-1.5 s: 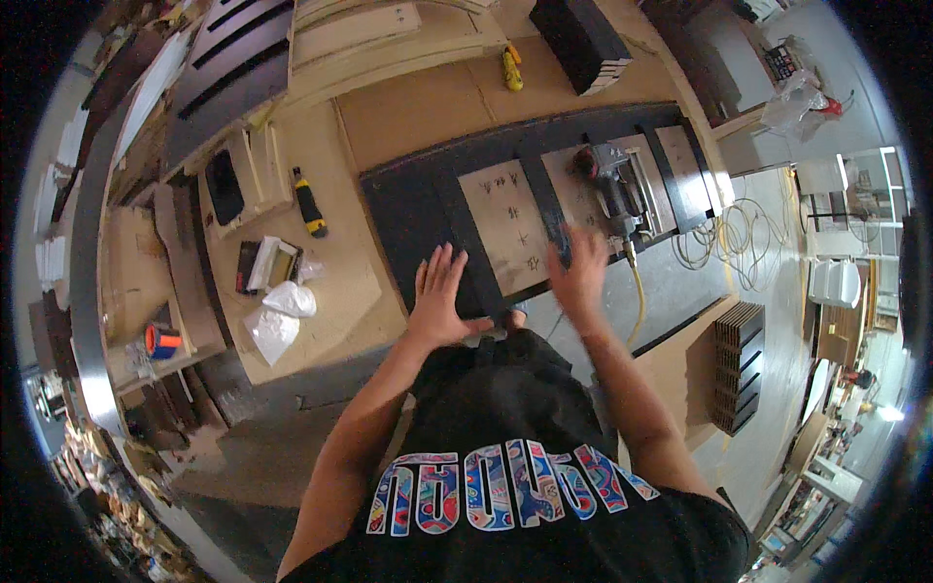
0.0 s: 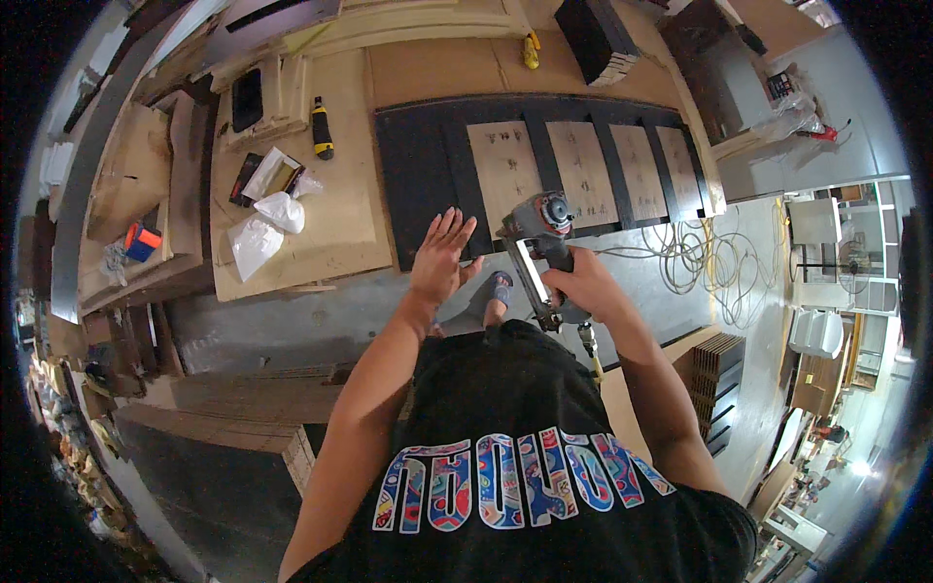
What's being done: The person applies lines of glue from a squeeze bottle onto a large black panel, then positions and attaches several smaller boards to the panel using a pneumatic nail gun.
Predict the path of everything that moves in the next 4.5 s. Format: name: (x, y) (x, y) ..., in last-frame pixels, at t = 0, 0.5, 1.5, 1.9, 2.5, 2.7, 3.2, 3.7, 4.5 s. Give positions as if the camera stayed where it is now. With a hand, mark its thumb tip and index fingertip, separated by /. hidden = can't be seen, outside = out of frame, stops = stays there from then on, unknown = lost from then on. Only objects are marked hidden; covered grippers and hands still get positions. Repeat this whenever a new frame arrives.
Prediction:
pneumatic nail gun: (542, 251) (529, 255) (514, 259) (535, 246) (545, 229) (539, 233) (527, 241) (522, 231) (522, 222)
left hand: (480, 258)/(474, 219) (485, 260)/(479, 218) (485, 262)/(480, 218) (487, 261)/(481, 220) (454, 187)/(446, 159) (463, 174)/(460, 147) stops
right hand: (547, 277)/(550, 274) (539, 282)/(531, 268) (528, 288)/(517, 269) (539, 277)/(543, 267) (545, 263)/(552, 261) (538, 269)/(533, 258) (526, 274)/(519, 261) (522, 264)/(517, 252) (521, 254)/(518, 245)

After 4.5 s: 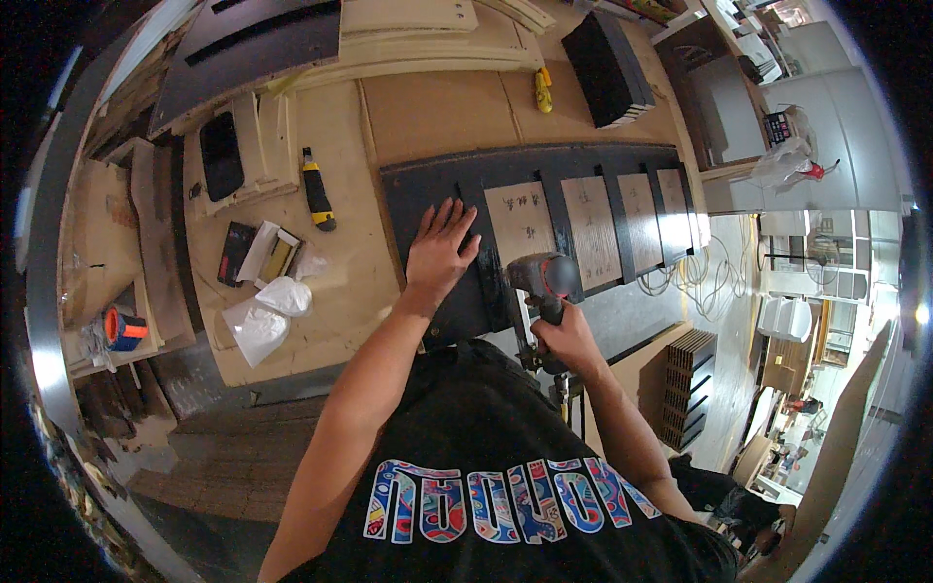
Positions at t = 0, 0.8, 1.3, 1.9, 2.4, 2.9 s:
pneumatic nail gun: (542, 296) (529, 302) (539, 270) (537, 261) (537, 262) (525, 266)
left hand: (478, 236)/(474, 207) (480, 237)/(475, 209) (472, 218)/(468, 190) (471, 218)/(469, 192) (467, 216)/(470, 192) (460, 218)/(470, 192)
right hand: (539, 323)/(532, 309) (526, 330)/(521, 316) (535, 297)/(527, 279) (535, 285)/(528, 271) (534, 286)/(525, 273) (526, 294)/(516, 271)

